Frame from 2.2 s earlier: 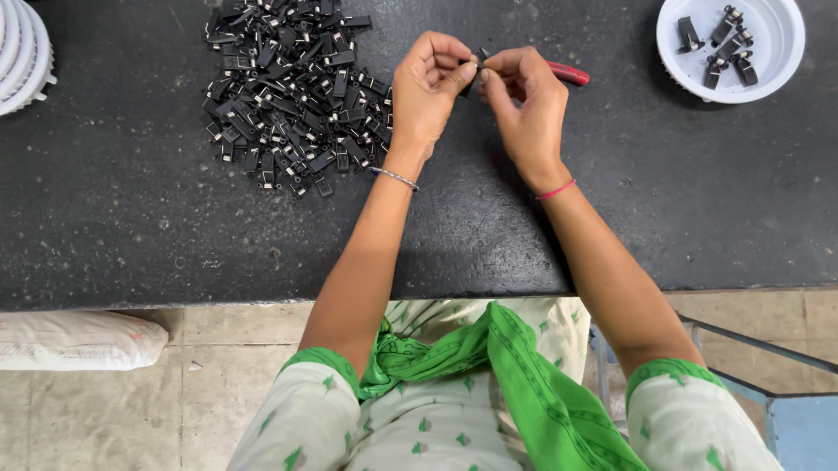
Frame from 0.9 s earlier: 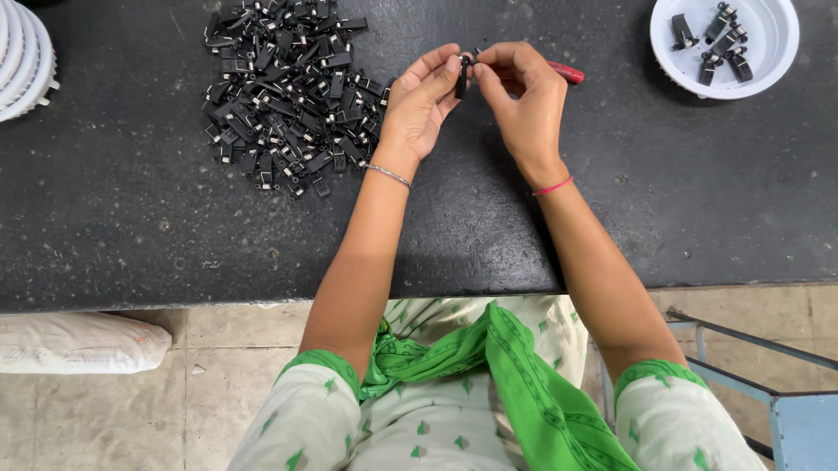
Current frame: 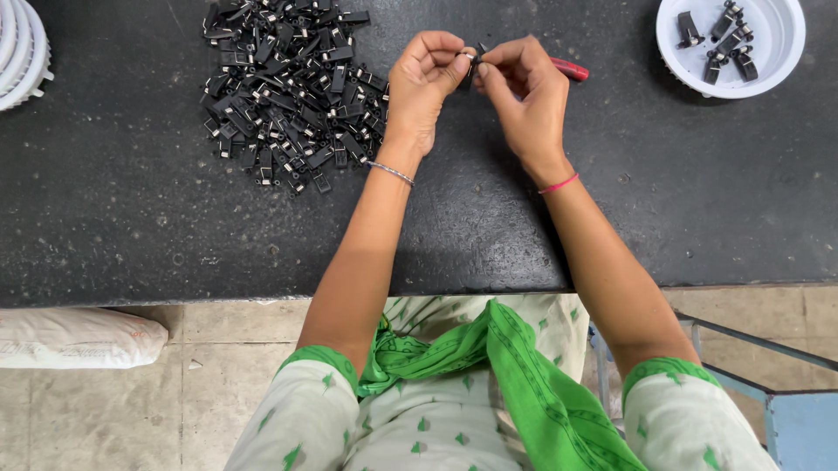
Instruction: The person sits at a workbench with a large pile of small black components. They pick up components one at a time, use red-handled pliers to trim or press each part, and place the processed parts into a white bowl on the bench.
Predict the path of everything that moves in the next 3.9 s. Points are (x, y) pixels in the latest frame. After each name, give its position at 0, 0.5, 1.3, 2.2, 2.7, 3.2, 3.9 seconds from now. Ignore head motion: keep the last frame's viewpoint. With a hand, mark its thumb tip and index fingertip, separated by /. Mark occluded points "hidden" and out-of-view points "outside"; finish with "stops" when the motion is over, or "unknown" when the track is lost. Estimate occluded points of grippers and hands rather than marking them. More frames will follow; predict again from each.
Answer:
small black component with metal clip: (471, 71) (475, 67) (473, 65) (635, 42) (744, 26) stops
left hand: (466, 60)/(458, 47) (476, 57)/(465, 49) (473, 56)/(459, 35) (419, 34)/outside (327, 35)/(311, 44) unknown
right hand: (486, 66)/(491, 60) (490, 60)/(492, 58) (489, 61)/(487, 65) (660, 13)/(666, 32) (540, 41)/(544, 40) (534, 42)/(541, 41) (487, 61)/(491, 47)

